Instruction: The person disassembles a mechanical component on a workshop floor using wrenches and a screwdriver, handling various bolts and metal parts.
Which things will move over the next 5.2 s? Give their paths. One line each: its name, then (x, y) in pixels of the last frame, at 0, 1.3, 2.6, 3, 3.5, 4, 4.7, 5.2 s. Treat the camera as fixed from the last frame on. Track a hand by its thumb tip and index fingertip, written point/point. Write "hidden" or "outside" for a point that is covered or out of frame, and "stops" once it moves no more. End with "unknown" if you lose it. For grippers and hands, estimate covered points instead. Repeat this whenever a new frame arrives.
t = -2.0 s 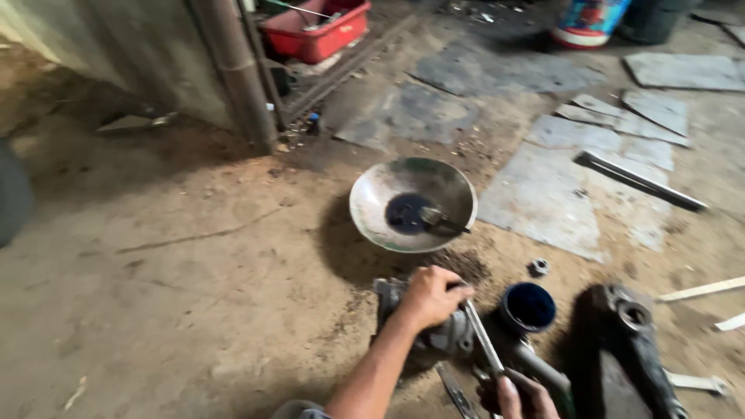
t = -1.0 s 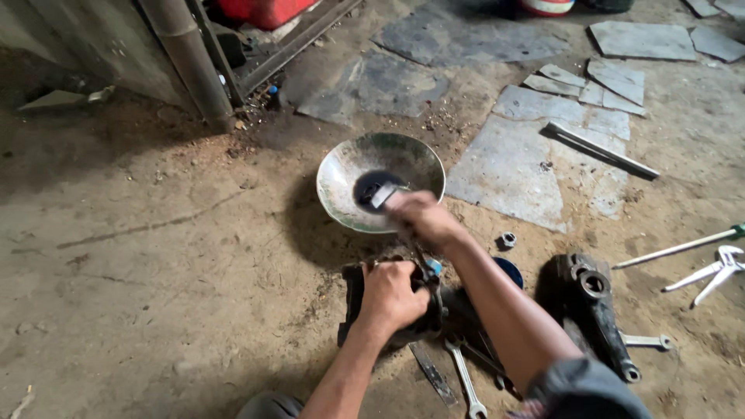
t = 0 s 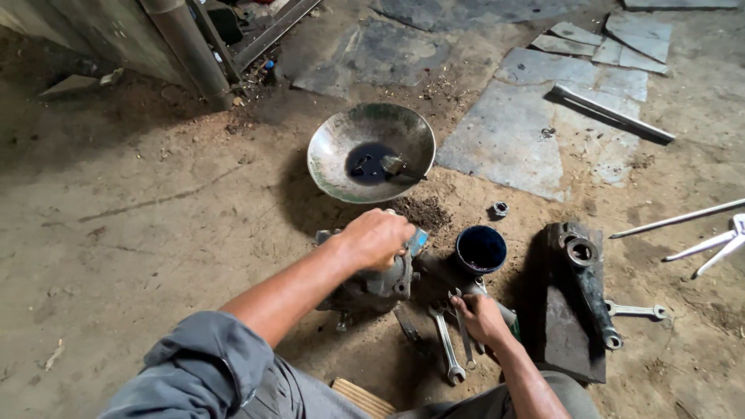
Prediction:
steel ring wrench: (464, 332) (463, 325) (464, 322) (477, 338) (482, 334) (475, 352) (469, 340) (479, 337)
dark cover bolt: hidden hidden (344, 168) (314, 231) (364, 221) (361, 236) hidden hidden
left hand: (397, 256)/(400, 237) (410, 241)/(391, 245) (348, 176)/(339, 164) (320, 236)/(314, 232) (358, 227)/(359, 212) (360, 233)/(357, 230) (373, 222)/(353, 222) (380, 220)/(363, 232)
right hand: (453, 299)/(464, 313) (453, 295)/(466, 311) (457, 298)/(470, 318) (464, 323)/(474, 323) (479, 309)/(480, 296) (467, 327)/(480, 327) (459, 322)/(471, 321) (480, 315)/(493, 316)

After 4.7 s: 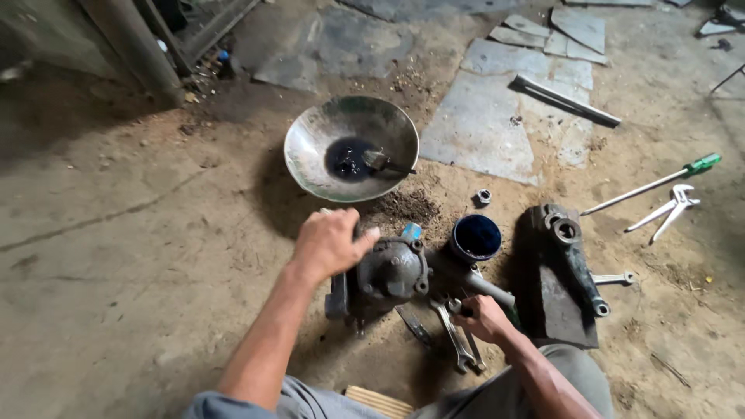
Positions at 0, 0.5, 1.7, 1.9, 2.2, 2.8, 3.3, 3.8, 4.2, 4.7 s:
left hand: (373, 230)/(349, 231) (377, 227)/(358, 241) (372, 234)/(352, 246) (368, 236)/(346, 243) (369, 239)/(347, 247) (369, 239)/(350, 244) (377, 233)/(357, 246) (374, 251)/(380, 238) (377, 253)/(374, 237) (374, 249)/(376, 232)
right hand: (454, 320)/(464, 317) (474, 311)/(485, 310) (466, 311)/(481, 313) (470, 317)/(487, 313) (471, 313)/(485, 306) (469, 311)/(486, 303) (471, 306)/(485, 302) (473, 299)/(479, 304) stops

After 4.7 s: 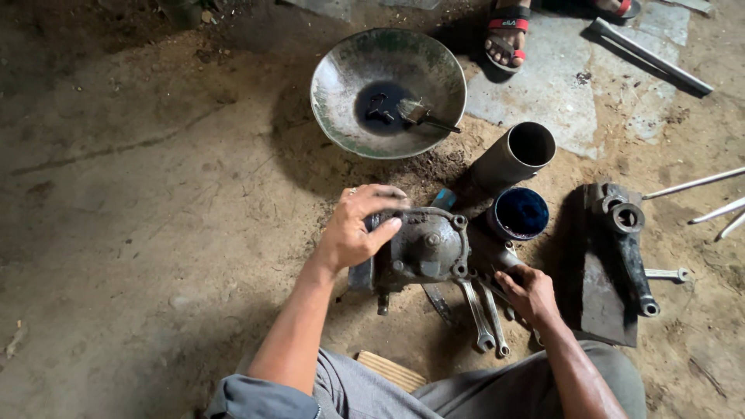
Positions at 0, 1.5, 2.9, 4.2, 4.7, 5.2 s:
steel ring wrench: (492, 319) (492, 319) (502, 320) (380, 319) (455, 253) (407, 324)
dark cover bolt: hidden (337, 159) (331, 231) hidden hidden hidden
left hand: (401, 223)/(405, 202) (342, 172)/(331, 150) (355, 230)/(340, 225) (403, 262)/(344, 178) (404, 261)/(355, 180) (399, 258)/(366, 186)
right hand: (498, 276)/(505, 277) (494, 282)/(501, 280) (489, 301)/(505, 292) (355, 373)/(349, 362) (508, 229)/(502, 226) (408, 383)/(401, 360)

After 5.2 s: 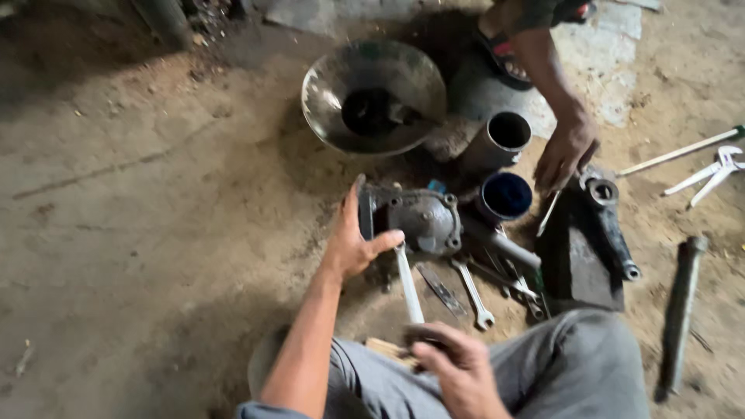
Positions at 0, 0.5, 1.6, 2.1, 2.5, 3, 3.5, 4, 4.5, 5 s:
steel ring wrench: (410, 291) (431, 270) (393, 283) (451, 256) (392, 293) (446, 221) (508, 288) (488, 287) (479, 290) (449, 297)
left hand: (398, 233)/(362, 173) (399, 232)/(360, 168) (403, 235)/(375, 185) (402, 246)/(400, 234) (404, 240)/(398, 230) (407, 255)/(403, 231) (408, 247)/(393, 234) (409, 255)/(401, 235) (409, 253)/(389, 232) (407, 249)/(388, 235)
right hand: (416, 345)/(407, 328) (467, 300)/(460, 297) (383, 339)/(375, 327) (495, 268)/(494, 258) (394, 369)/(387, 336) (487, 188)/(480, 190) (553, 275)/(545, 271) (507, 278)/(504, 278) (492, 285)/(491, 284) (471, 312)/(474, 307)

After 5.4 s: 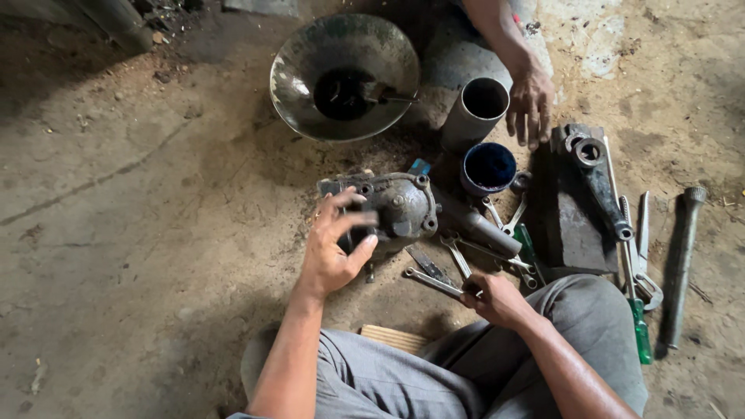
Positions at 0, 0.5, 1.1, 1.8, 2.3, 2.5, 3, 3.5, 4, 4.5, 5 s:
dark cover bolt: (371, 232) (371, 230) (371, 233) (369, 233) (306, 158) (316, 139) (322, 129) (391, 207) (376, 212) (358, 217) (340, 222)
left hand: (374, 238)/(368, 228) (377, 243)/(368, 229) (378, 242)/(370, 226) (382, 240)/(366, 229) (325, 158)/(313, 148) (322, 153)/(319, 135) (338, 135)/(327, 120) (406, 209)/(381, 199) (408, 195)/(379, 198) (401, 195)/(377, 193) (364, 211)/(339, 218)
right hand: (463, 296)/(468, 290) (464, 292)/(465, 288) (463, 294)/(466, 289) (462, 294)/(466, 290) (461, 297)/(464, 290) (459, 300)/(465, 294) (456, 302)/(459, 295) (458, 304)/(461, 296) (483, 264)/(490, 254) (500, 239)/(513, 227) (482, 247)/(494, 221)

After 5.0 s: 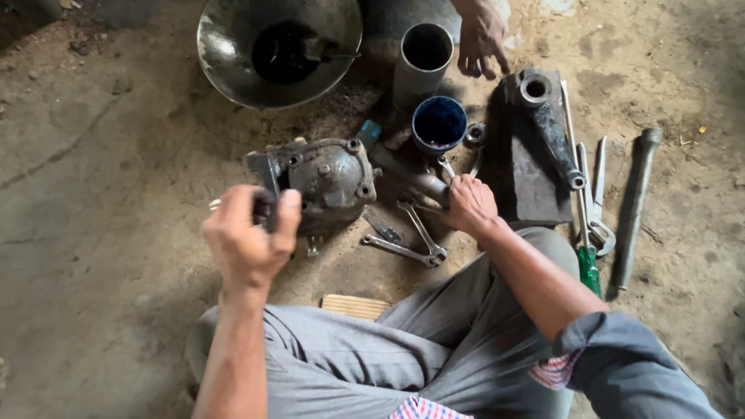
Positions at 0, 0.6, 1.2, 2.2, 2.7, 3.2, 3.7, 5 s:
blue-headed hammer with pipe handle: (417, 178) (422, 191) hidden (638, 271) (653, 364) (654, 340) (654, 340) hidden
short green-handled screwdriver: (487, 215) (487, 215) (487, 215) (487, 215) (487, 215) (487, 215) (486, 207) (132, 188)
dark cover bolt: (265, 207) (204, 200) (205, 197) (211, 202) (320, 191) (303, 190) (275, 182) hidden
left hand: (289, 194)/(267, 202) (208, 193)/(214, 199) (209, 195)/(214, 198) (226, 200)/(217, 199) (340, 190)/(327, 166) (320, 187)/(307, 166) (285, 180)/(278, 169) (331, 193)/(321, 170)
right hand: (442, 213)/(454, 185) (432, 218)/(440, 180) (664, 84)/(685, 76) (605, 264)/(617, 250) (657, 305)/(674, 314) (479, 199)/(480, 192) (483, 203)/(494, 199) (324, 99)/(336, 72)

